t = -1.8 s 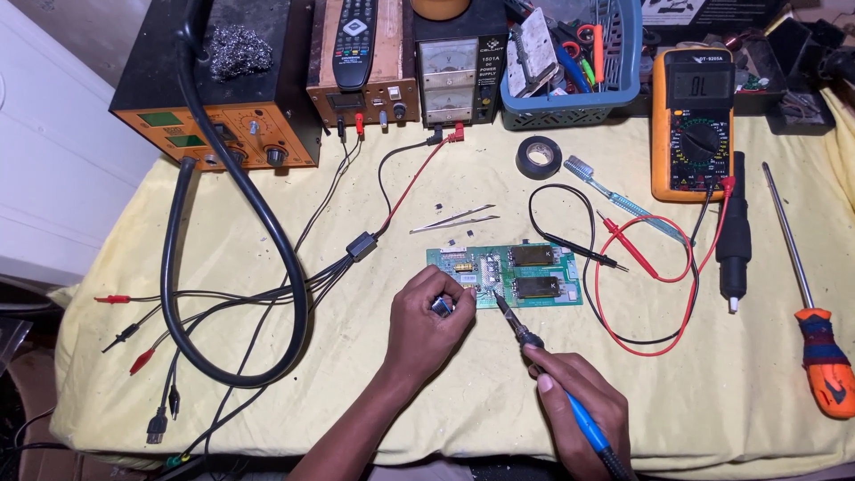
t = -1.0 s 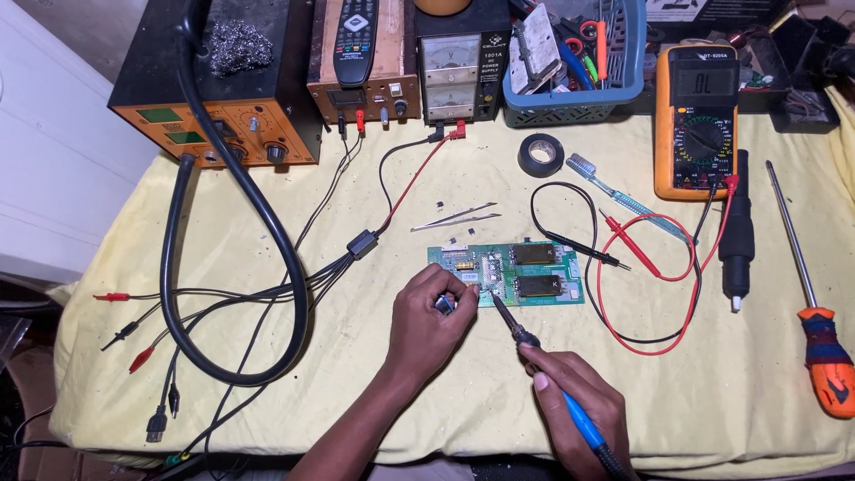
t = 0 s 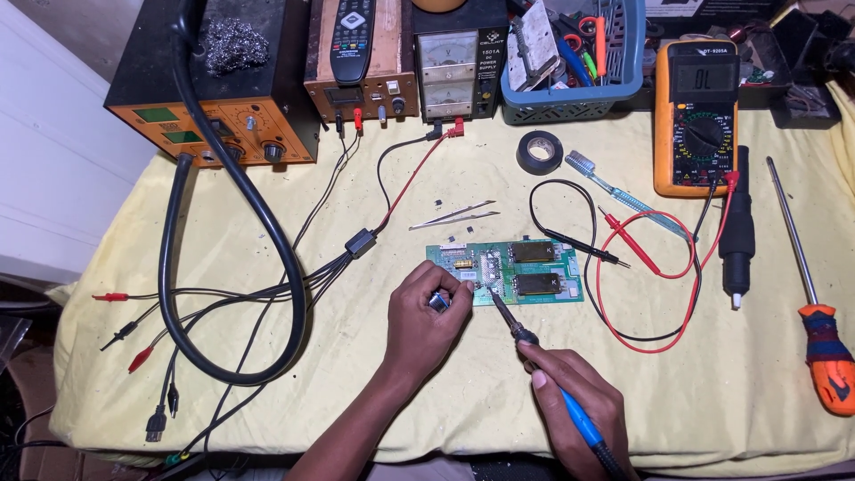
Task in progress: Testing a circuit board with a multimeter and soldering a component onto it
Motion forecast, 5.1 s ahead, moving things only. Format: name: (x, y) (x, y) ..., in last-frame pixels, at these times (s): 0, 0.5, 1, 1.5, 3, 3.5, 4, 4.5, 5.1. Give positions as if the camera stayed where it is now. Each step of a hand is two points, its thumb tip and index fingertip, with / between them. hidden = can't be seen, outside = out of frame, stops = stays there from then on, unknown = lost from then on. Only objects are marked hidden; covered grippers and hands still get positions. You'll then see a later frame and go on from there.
blue-handled soldering iron: (554, 383) (560, 386) (558, 385) (558, 384) (595, 332) (592, 323) (578, 321) stops
blue spool of solder wire: (440, 301) (443, 302) (446, 303) (448, 304) (425, 271) (439, 265) (446, 268) stops
left hand: (466, 283)/(454, 304) (473, 286)/(462, 306) (474, 288)/(461, 308) (475, 289)/(461, 308) (460, 250)/(456, 264) (471, 249)/(468, 258) (475, 254)/(468, 264) stops
right hand: (538, 375)/(522, 346) (545, 377)/(527, 348) (544, 377)/(526, 348) (543, 376)/(525, 348) (576, 322)/(574, 298) (574, 309)/(567, 287) (558, 309)/(551, 286) stops

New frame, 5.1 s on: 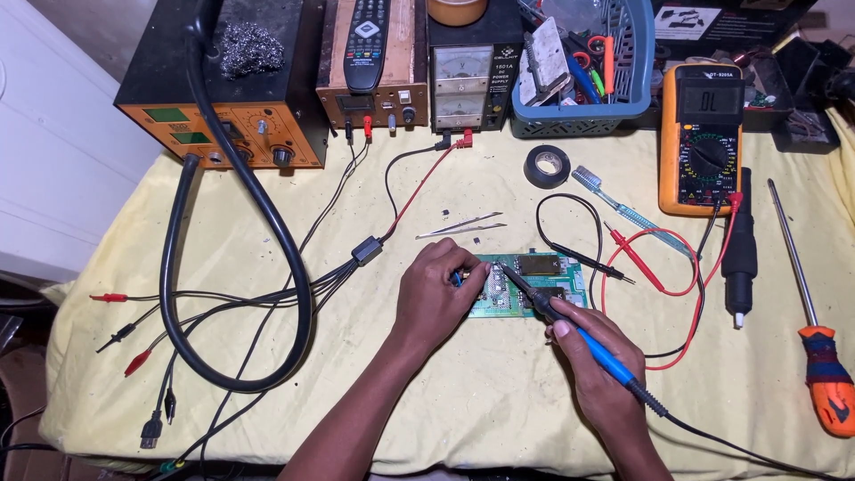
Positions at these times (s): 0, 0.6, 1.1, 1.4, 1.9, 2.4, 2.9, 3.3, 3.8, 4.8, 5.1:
blue-handled soldering iron: (581, 337) (582, 337) (582, 337) (583, 335) (578, 336) (575, 337) (575, 338) (576, 337) (633, 339) (704, 346) (697, 348)
blue spool of solder wire: (458, 277) (456, 276) (437, 264) (444, 268) (449, 272) (452, 272) (453, 272) (440, 266) (438, 266) (483, 172) (483, 185)
left hand: (485, 266)/(476, 275) (483, 262)/(475, 273) (463, 244)/(454, 262) (475, 255)/(467, 269) (480, 260)/(468, 274) (480, 260)/(468, 274) (481, 259)/(469, 273) (466, 247)/(458, 264) (429, 222)/(434, 252) (500, 182)/(494, 160) (469, 231)/(470, 224)
right hand: (559, 324)/(553, 300) (559, 325)/(552, 301) (560, 324)/(553, 301) (562, 325)/(557, 301) (555, 326)/(549, 302) (552, 327)/(546, 302) (551, 326)/(546, 301) (552, 326)/(546, 301) (613, 336)/(623, 302) (698, 357)/(697, 331) (692, 357)/(689, 332)

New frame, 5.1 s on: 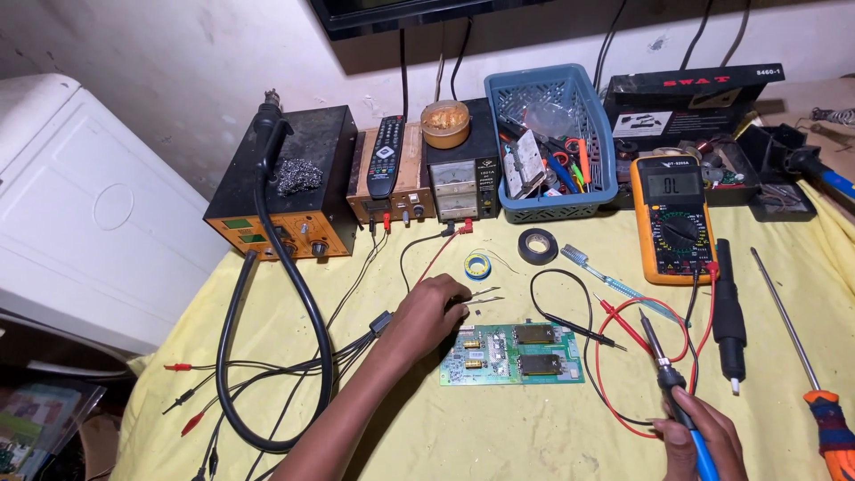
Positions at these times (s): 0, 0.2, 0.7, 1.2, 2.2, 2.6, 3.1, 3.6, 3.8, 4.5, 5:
curved metal tweezers: (472, 299) (473, 298) (497, 303) (504, 316) (505, 315) (507, 315) (509, 314) (507, 316) (506, 317) (494, 311) (474, 346)
left hand: (466, 305)/(468, 298) (461, 303)/(468, 292) (486, 304)/(488, 306) (494, 316)/(504, 316) (497, 317)/(504, 317) (499, 315)/(505, 315) (499, 317)/(506, 316) (496, 316)/(504, 317) (497, 316)/(503, 317) (490, 311)/(491, 310) (468, 342)/(471, 339)

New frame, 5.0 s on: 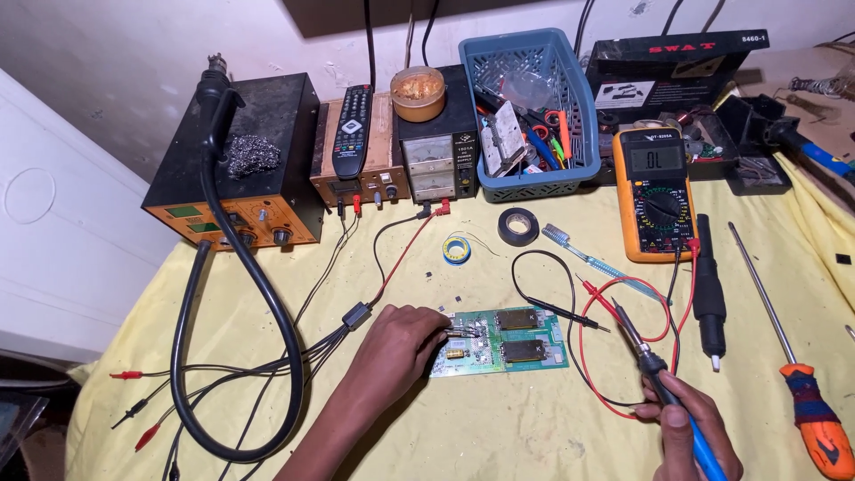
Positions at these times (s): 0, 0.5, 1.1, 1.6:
blue-handled soldering iron: (669, 397) (663, 392) (661, 391) (600, 416)
right hand: (672, 403)/(665, 378) (669, 399)/(659, 376) (667, 397)/(661, 374) (609, 454)/(602, 412)

